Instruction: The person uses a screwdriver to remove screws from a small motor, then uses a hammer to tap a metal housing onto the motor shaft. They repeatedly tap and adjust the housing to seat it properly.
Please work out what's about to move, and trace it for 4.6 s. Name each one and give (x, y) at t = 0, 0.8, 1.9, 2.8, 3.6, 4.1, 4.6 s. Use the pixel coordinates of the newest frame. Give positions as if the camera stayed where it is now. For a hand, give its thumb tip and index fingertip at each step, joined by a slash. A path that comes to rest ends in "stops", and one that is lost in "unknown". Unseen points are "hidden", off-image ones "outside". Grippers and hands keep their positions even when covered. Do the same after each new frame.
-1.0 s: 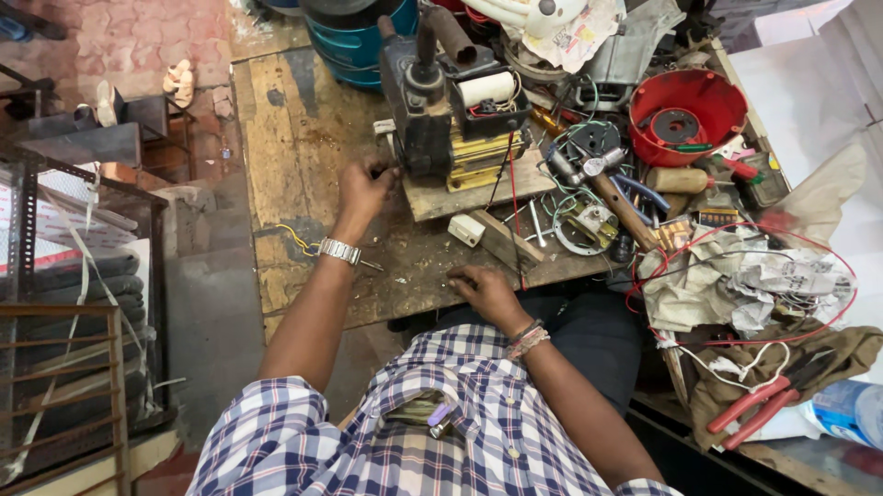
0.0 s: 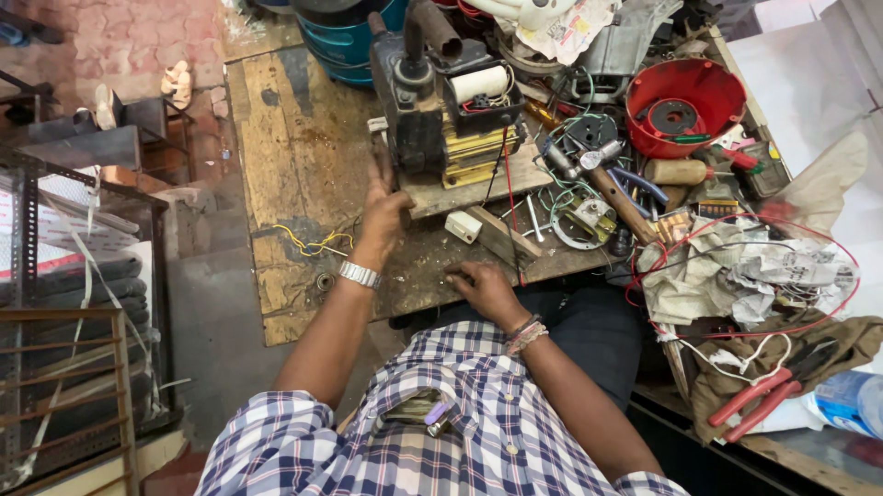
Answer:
left hand: (409, 194)/(368, 141) (399, 166)/(392, 152) (399, 160)/(396, 156) stops

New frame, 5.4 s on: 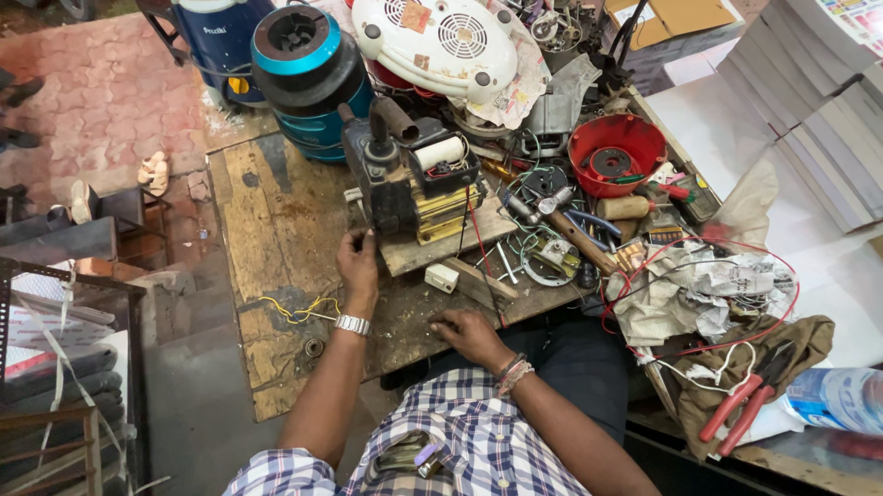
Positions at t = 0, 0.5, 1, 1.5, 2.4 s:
left hand: (373, 223)/(371, 221) (371, 222)/(369, 218) (373, 222)/(369, 215) (372, 222)/(371, 217) (372, 287)/(364, 281)

